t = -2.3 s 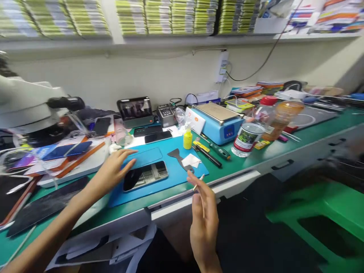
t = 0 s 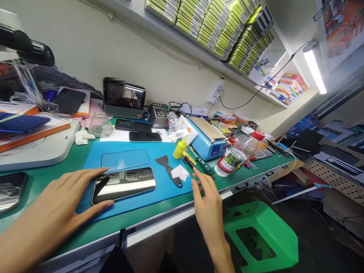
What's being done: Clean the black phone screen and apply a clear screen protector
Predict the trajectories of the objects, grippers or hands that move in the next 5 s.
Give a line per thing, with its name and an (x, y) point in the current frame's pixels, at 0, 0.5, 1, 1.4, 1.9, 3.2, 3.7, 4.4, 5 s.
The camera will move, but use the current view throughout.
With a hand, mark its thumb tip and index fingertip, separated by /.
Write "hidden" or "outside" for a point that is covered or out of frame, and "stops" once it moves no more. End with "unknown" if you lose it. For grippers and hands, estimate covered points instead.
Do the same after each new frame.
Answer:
black-screen phone with pale frame: (124, 185) (125, 184) (123, 184) (123, 184) (124, 184) (130, 177) (129, 180) (120, 181) (121, 181)
white cleaning wipe: (180, 173) (160, 172) (152, 174) (152, 179) (144, 179) (106, 170) (104, 180) (145, 165) (146, 165)
left hand: (108, 199)/(105, 171) (109, 200)/(108, 170) (110, 198)/(109, 169) (112, 198)/(109, 169) (112, 197)/(108, 169) (80, 199)/(96, 165) (75, 195)/(96, 167) (103, 196)/(103, 166) (102, 196)/(101, 165)
right hand: (194, 182)/(190, 172) (163, 173)/(159, 173) (145, 201)/(143, 177) (143, 211)/(140, 185) (134, 211)/(130, 186) (82, 207)/(86, 180) (83, 222)/(81, 194) (140, 186)/(134, 167) (142, 188)/(138, 171)

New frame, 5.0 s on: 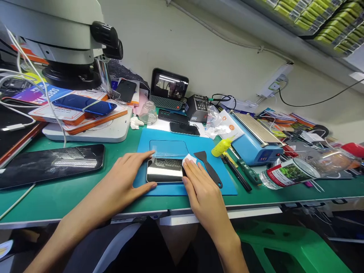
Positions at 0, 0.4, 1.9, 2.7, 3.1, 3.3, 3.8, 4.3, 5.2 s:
white cleaning wipe: (189, 160) (180, 159) (155, 168) (189, 167) (195, 172) (195, 174) (191, 162) (183, 163) (156, 163)
left hand: (153, 180)/(154, 153) (149, 179)/(154, 152) (149, 182)/(152, 150) (152, 180)/(156, 158) (151, 181)/(158, 161) (151, 182)/(158, 153) (151, 183)/(153, 146) (153, 183)/(155, 149) unknown
right hand: (187, 182)/(183, 164) (175, 181)/(172, 163) (155, 192)/(141, 176) (189, 187)/(181, 171) (192, 194)/(189, 177) (192, 196)/(192, 181) (187, 186)/(186, 165) (173, 189)/(172, 168) (134, 201)/(142, 175)

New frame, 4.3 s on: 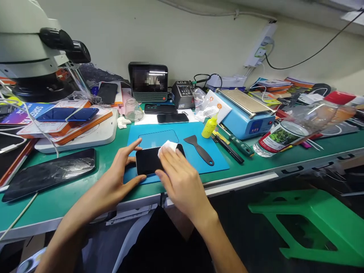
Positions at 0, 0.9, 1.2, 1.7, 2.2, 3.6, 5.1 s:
black-screen phone with pale frame: (152, 161) (162, 158) (165, 157) (163, 157) (160, 159) (162, 160) hidden
white cleaning wipe: (168, 148) (137, 154) (143, 160) (151, 165) (163, 169) (187, 166) (195, 151)
right hand: (161, 172)/(159, 154) (124, 188)/(131, 166) (130, 190)/(134, 169) (142, 200)/(141, 176) (157, 195)/(153, 174) (193, 168)/(187, 164) unknown

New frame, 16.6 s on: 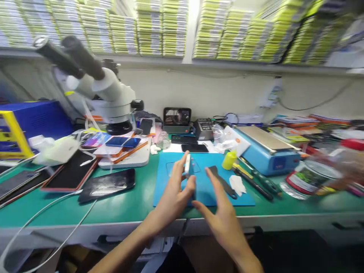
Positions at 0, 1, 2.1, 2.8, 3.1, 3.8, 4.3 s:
black-screen phone with pale frame: (187, 166) (195, 181) (198, 170) (203, 183) stops
small gray-handled brush: hidden hidden hidden (262, 176) (257, 172) (256, 171) (251, 170)
left hand: (195, 176)/(189, 153) (194, 184)/(187, 177) (197, 178)/(199, 158) (202, 199)/(204, 166) (203, 199)/(205, 167) (205, 199)/(206, 166) (208, 203)/(207, 166)
right hand: (196, 198)/(206, 172) (236, 162)/(241, 158) (250, 164)/(258, 161) (237, 183)/(227, 183) (228, 178)/(223, 175) (232, 173)/(226, 175) (224, 174)/(219, 178)

